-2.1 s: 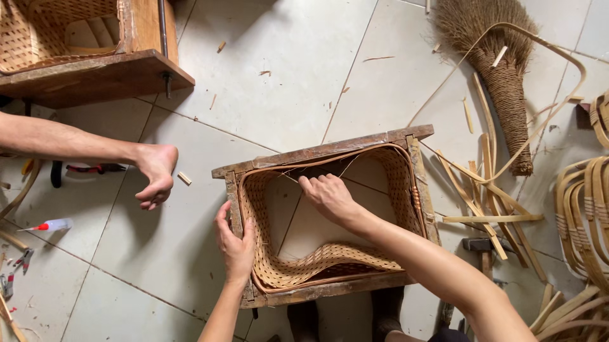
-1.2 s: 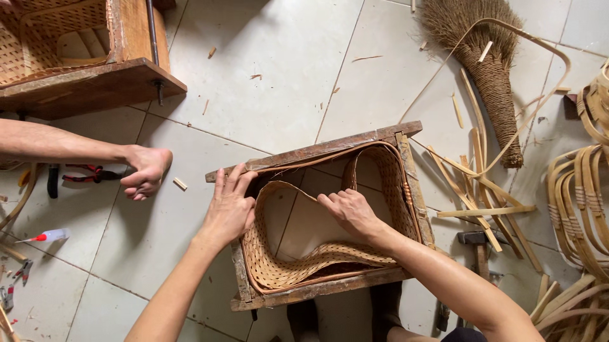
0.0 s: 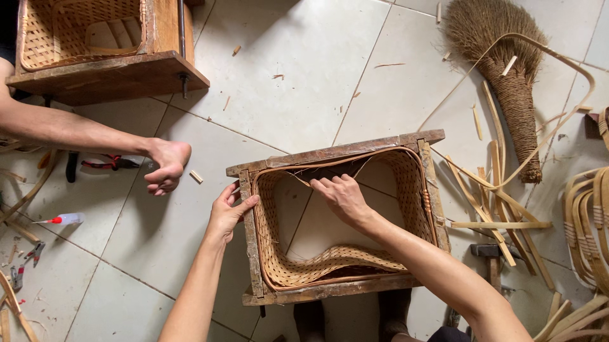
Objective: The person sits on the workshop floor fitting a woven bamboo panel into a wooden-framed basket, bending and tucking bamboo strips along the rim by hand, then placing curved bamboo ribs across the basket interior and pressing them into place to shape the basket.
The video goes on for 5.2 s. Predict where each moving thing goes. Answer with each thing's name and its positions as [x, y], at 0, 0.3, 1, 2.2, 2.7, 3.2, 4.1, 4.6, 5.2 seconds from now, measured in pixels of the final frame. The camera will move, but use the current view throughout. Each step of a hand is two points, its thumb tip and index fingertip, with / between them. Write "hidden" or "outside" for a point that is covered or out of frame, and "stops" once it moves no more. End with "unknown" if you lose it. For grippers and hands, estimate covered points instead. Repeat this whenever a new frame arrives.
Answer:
weathered rectangular wooden frame: [343, 220] [334, 220] [331, 227] [335, 215] stops
woven bamboo panel: [343, 223] [334, 223] [331, 228] [318, 227] [316, 208] [315, 196] [319, 211] [320, 204] [321, 206]
left hand: [256, 198]/[246, 182] [253, 198]/[239, 179] [326, 191]/[317, 191] [345, 275]/[351, 265] [349, 280]/[348, 271] [335, 271]/[336, 262] [350, 272]/[348, 263] stops
right hand: [328, 188]/[317, 180] [320, 185]/[312, 176] [406, 155]/[402, 124] [469, 280]/[478, 290] [490, 299]/[490, 299] [459, 334]/[467, 330] outside outside outside

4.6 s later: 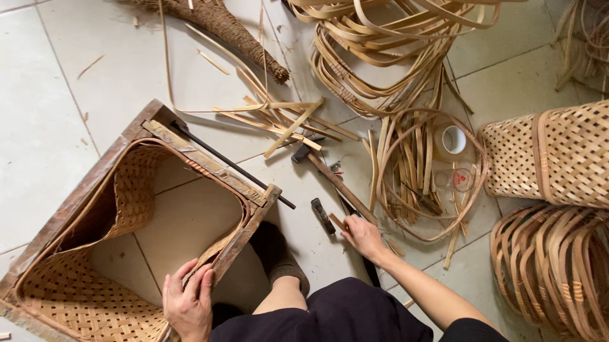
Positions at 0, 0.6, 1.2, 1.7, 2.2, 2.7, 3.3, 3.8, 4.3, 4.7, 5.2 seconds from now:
woven bamboo panel: [128, 247] [129, 249] [151, 254] [153, 256] [155, 254] [155, 254] [165, 249] [172, 244] [181, 239] [185, 242] [179, 248]
wooden-handled knife: [372, 271] [372, 276] [323, 221] [320, 214] [325, 213] [315, 196] [313, 185] hidden hidden hidden hidden
left hand: [211, 272]/[205, 264] [210, 272]/[206, 266] [221, 263]/[217, 258] [221, 264]/[216, 260] [222, 264]/[217, 261] [223, 263]/[218, 259] [160, 227]/[100, 206] [158, 207]/[90, 182] [162, 206]/[101, 183] [156, 206]/[98, 183] [150, 200]/[103, 184]
right hand: [340, 232]/[345, 224] [364, 275]/[370, 258] [293, 201]/[293, 193] [277, 199]/[282, 197] [286, 205]/[284, 195] [281, 224]/[255, 204] [296, 177]/[281, 163] [200, 266]/[197, 252] [212, 333]/[180, 326] [157, 230]/[149, 232] [140, 226]/[135, 229]

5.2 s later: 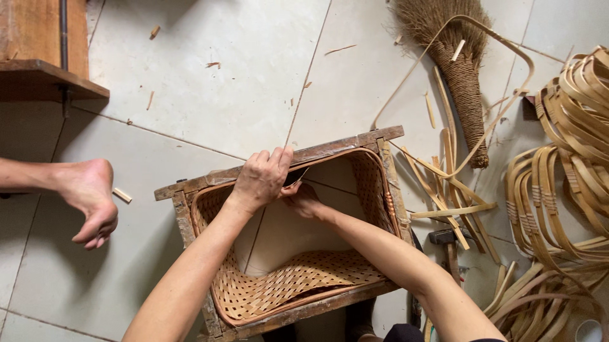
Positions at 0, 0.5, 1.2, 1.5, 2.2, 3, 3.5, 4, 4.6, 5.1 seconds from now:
left hand: [301, 182]/[284, 146] [307, 240]/[302, 193] [296, 274]/[310, 259] [321, 252]/[314, 206] [295, 183]/[279, 153] [277, 156]/[279, 150] [300, 168]/[279, 153] [277, 149]/[280, 150] [279, 154]/[277, 155] [317, 319]/[316, 267]
right hand: [274, 194]/[269, 193] [293, 215]/[288, 206] [391, 266]/[387, 252] [379, 300]/[371, 263] [279, 188]/[273, 188] [299, 161]/[303, 164] [298, 162]/[298, 158] [284, 209]/[292, 207] [276, 170]/[272, 164] [296, 262]/[285, 262]

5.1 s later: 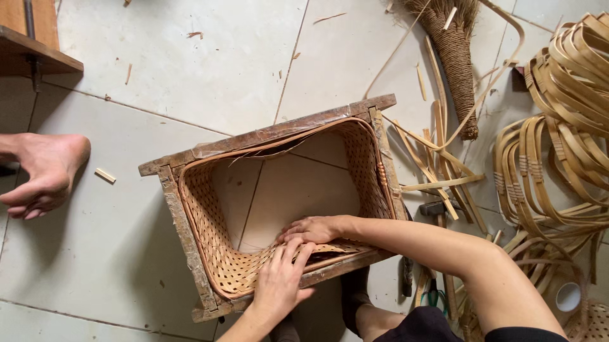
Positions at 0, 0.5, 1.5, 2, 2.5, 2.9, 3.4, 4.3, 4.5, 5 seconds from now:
woven bamboo panel: [284, 209] [283, 207] [302, 205] [292, 216] stops
bent bamboo rib: [497, 10] [497, 10] [497, 10] [497, 10] [505, 18] [325, 43] [262, 155] [288, 150] [290, 154] [290, 156]
left hand: [312, 291]/[310, 242] [306, 291]/[311, 255] unknown
right hand: [289, 239]/[278, 240] [291, 256]/[276, 249] [300, 235]/[294, 220] [399, 126]/[406, 108] [482, 93]/[481, 94] [515, 164]/[481, 159] [346, 126]/[343, 119] [351, 124]/[353, 122] [358, 142]/[356, 138] [367, 160]/[352, 141]

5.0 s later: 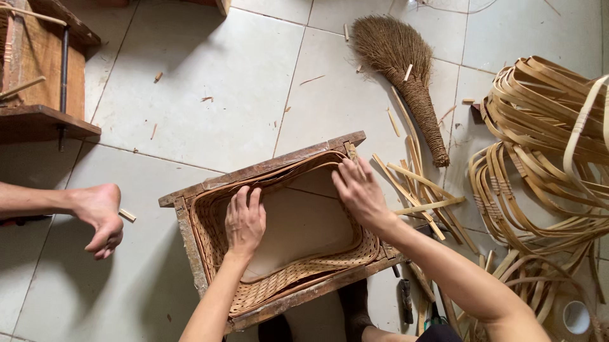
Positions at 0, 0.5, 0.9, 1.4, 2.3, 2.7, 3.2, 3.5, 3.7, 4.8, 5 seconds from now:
left hand: [260, 204]/[255, 190] [260, 206]/[259, 203] [261, 201]/[263, 208] [268, 222]/[267, 222] [256, 273]/[251, 268] [256, 271]/[251, 267] [259, 265]/[253, 267] [257, 265]/[253, 264] [254, 270]/[249, 263] [280, 281]/[299, 277] [281, 280]/[300, 274]
right hand: [353, 188]/[338, 173] [350, 206]/[339, 187] [347, 218]/[335, 196] [302, 264]/[306, 261] [312, 258]/[293, 254] [295, 258]/[295, 250] [295, 245]/[296, 239] [295, 241]/[296, 235] [298, 247]/[296, 241] [314, 267]/[307, 274] [312, 266]/[304, 269]

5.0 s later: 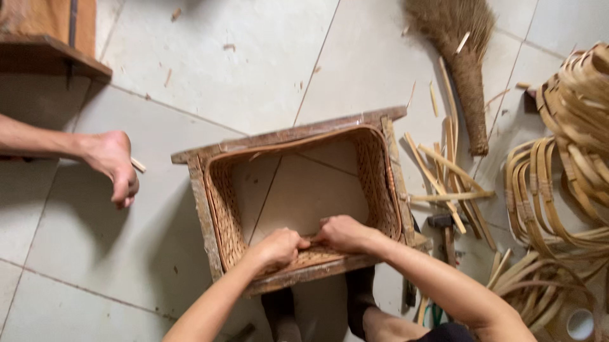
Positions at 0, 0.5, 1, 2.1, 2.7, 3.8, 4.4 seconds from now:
woven bamboo panel: [302, 200] [301, 206] [292, 208] [310, 201] stops
left hand: [289, 251]/[308, 247] [302, 278]/[305, 267] [300, 285]/[302, 267] [275, 203]/[267, 172] [244, 175]/[229, 145] [121, 189]/[115, 155] [284, 254]/[280, 220]
right hand: [321, 242]/[313, 243] [327, 273]/[320, 261] [323, 276]/[318, 265] [529, 288]/[529, 281] outside outside [479, 208]/[476, 195]

